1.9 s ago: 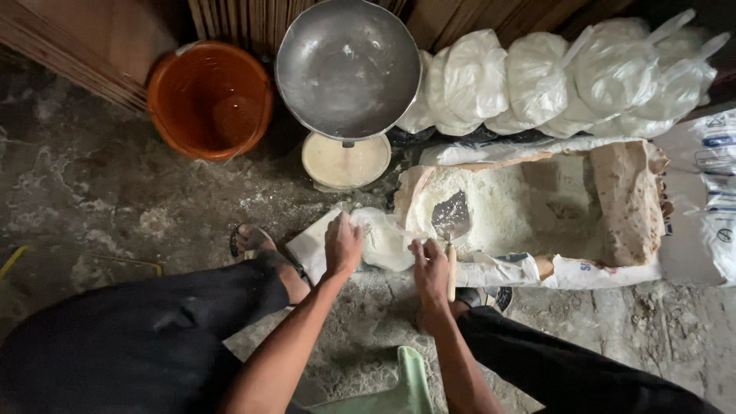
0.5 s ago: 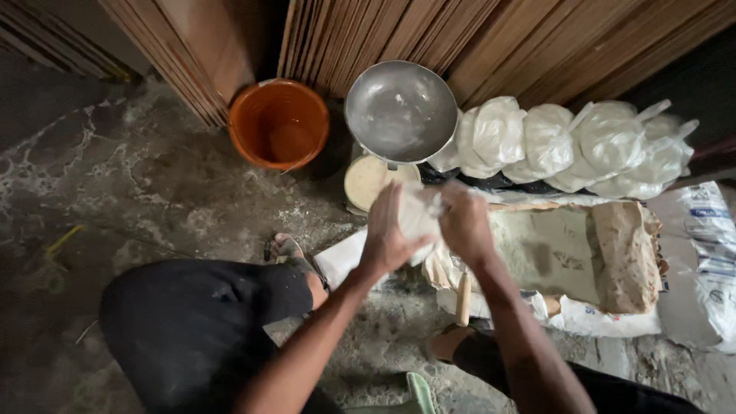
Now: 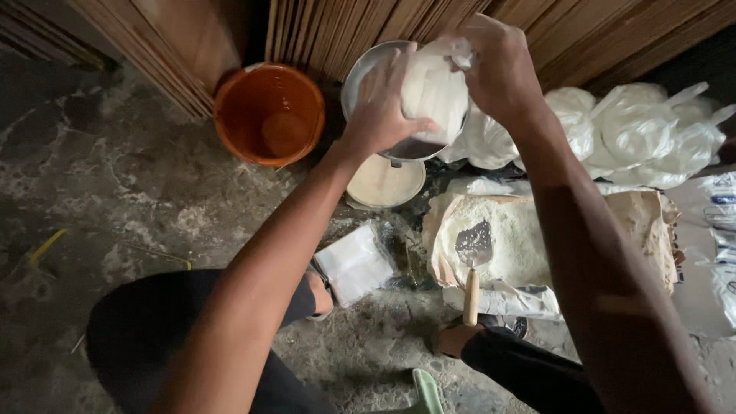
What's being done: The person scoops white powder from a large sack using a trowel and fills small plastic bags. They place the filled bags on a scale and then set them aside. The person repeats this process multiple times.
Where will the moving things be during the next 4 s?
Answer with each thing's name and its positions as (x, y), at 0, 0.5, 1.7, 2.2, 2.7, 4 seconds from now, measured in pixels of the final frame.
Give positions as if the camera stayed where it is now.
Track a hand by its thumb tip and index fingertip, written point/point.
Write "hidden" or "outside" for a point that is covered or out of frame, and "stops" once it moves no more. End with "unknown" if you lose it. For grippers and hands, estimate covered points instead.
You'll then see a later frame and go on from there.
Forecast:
small plastic bag of white powder: (435, 92) (411, 102) (405, 103) (405, 103) (405, 103) (404, 85)
left hand: (437, 131)/(411, 47) (412, 122)/(392, 72) (397, 235)/(377, 199) (391, 293)/(374, 260) (387, 299)/(372, 266) (411, 108)/(386, 59)
right hand: (460, 55)/(442, 49) (424, 71)/(433, 68) (491, 236)/(487, 205) (453, 300)/(453, 272) (452, 311)/(452, 283) (420, 56)/(424, 66)

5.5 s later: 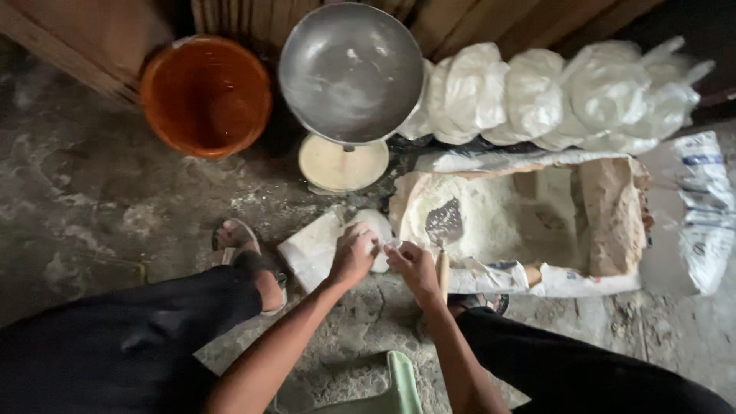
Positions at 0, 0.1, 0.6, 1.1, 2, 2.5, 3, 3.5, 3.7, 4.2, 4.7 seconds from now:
metal trowel with wooden handle: (444, 244) (444, 244) (444, 244) (446, 246) (446, 276) (433, 274) (411, 246) (455, 254) (439, 237) stops
left hand: (380, 249)/(375, 246) (368, 240)/(367, 244) (364, 218)/(358, 224) (368, 221)/(362, 223) (368, 214)/(366, 206) (362, 211)/(365, 205) (372, 212)/(376, 207) (367, 219)/(368, 217) (368, 227)/(365, 224) (377, 234)/(375, 233) (370, 246)/(383, 235)
right hand: (388, 252)/(395, 261) (398, 252)/(403, 260) (421, 265)/(418, 270) (436, 270)/(449, 272) (460, 336)/(472, 324) (468, 316)/(465, 306) (432, 269)/(441, 258) (461, 269)/(467, 275) (435, 269)/(440, 258) (397, 244)/(397, 245) (385, 244)/(390, 226)

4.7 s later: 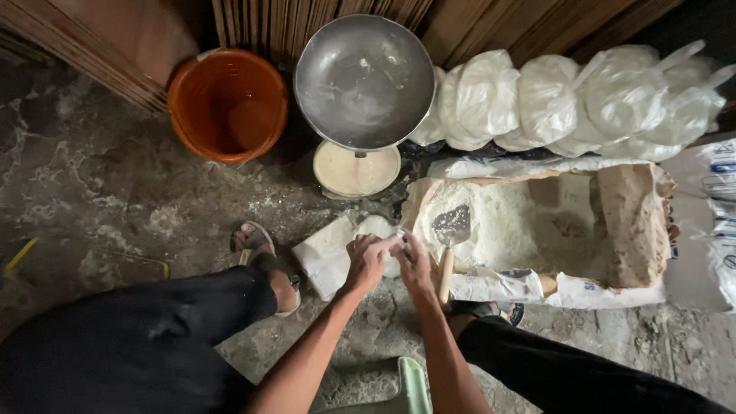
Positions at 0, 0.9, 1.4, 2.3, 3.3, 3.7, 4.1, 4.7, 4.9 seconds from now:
small plastic bag of white powder: (378, 241) (380, 242) (383, 241) (382, 243) (382, 241) (383, 240) (383, 239) (397, 253) (450, 231)
left hand: (383, 250)/(396, 239) (391, 241)/(396, 238) (391, 249)/(396, 239) (402, 231)/(402, 231) (396, 249)/(397, 252) (396, 253)/(393, 254) (385, 268)/(390, 261) (407, 295)/(382, 241) (461, 287)/(443, 216)
right hand: (397, 249)/(403, 231) (391, 232)/(386, 251) (402, 237)/(397, 245) (397, 243)/(401, 246) (396, 256)/(401, 261) (414, 246)/(405, 241) (395, 257)/(389, 250) (413, 282)/(406, 265) (468, 257)/(471, 237)

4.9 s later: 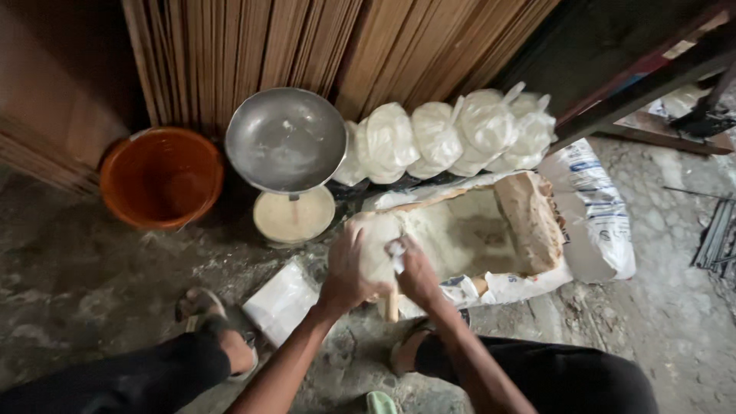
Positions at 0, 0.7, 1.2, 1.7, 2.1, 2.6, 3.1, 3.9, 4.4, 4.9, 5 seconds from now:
small plastic bag of white powder: (378, 248) (457, 121) (453, 122) (448, 118) (444, 116) (449, 114) (442, 119) (442, 119) hidden hidden hidden
left hand: (393, 290)/(363, 230) (470, 145)/(453, 86) (465, 144)/(446, 98) (460, 143)/(443, 95) (456, 139)/(443, 91) (460, 142)/(441, 96) (394, 264)/(379, 234) (284, 322)/(279, 304) stops
right hand: (397, 266)/(393, 247) (469, 114)/(469, 113) (466, 106)/(466, 106) (459, 116)/(466, 100) (452, 140)/(464, 101) (462, 116)/(475, 105) (414, 226)/(419, 219) (307, 306)/(300, 298) (292, 306)/(289, 305) (291, 300)/(294, 301) (292, 300)/(294, 300)

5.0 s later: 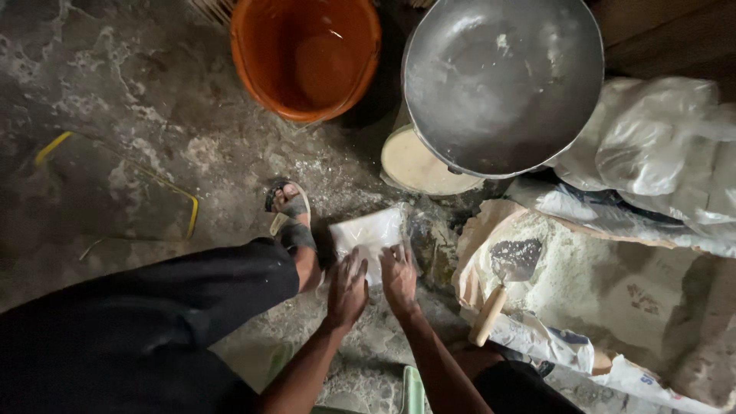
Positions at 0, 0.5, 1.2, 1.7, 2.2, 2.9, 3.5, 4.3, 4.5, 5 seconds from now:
left hand: (363, 279)/(366, 262) (362, 274)/(366, 257) (375, 277)/(370, 239) (365, 261)/(364, 229) (372, 260)/(359, 230) (373, 258)/(373, 230) (381, 260)/(385, 228) (385, 265)/(385, 226) (385, 256)/(386, 226) (378, 262)/(374, 232)
right hand: (380, 259)/(383, 260) (380, 259)/(386, 256) (376, 266)/(375, 265) (374, 275)/(378, 261) (372, 261)/(379, 262) (368, 257)/(368, 262) (379, 263)/(376, 269) (390, 238)/(394, 243) (384, 255)/(387, 247) (382, 281)/(378, 283)

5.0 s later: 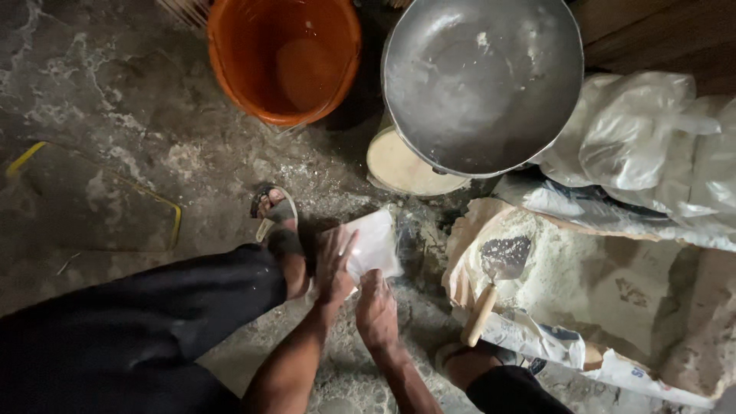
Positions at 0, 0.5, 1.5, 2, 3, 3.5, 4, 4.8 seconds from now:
empty translucent plastic bag: (368, 247) (391, 273) (428, 352) (427, 321) (460, 358) (467, 368) (464, 331) (481, 326)
left hand: (364, 261)/(359, 231) (353, 263)/(347, 223) (418, 355)/(413, 342) (422, 311)/(413, 306) (469, 381)/(461, 384) (468, 357)/(464, 353) (448, 311)/(451, 313) (428, 315)/(439, 307)
right hand: (367, 280)/(364, 283) (422, 297)/(419, 294) (475, 378)/(476, 378) (470, 368)/(477, 362) (479, 389)/(471, 393) (484, 384)/(522, 346) (487, 346)/(493, 352) (527, 351)/(511, 334)

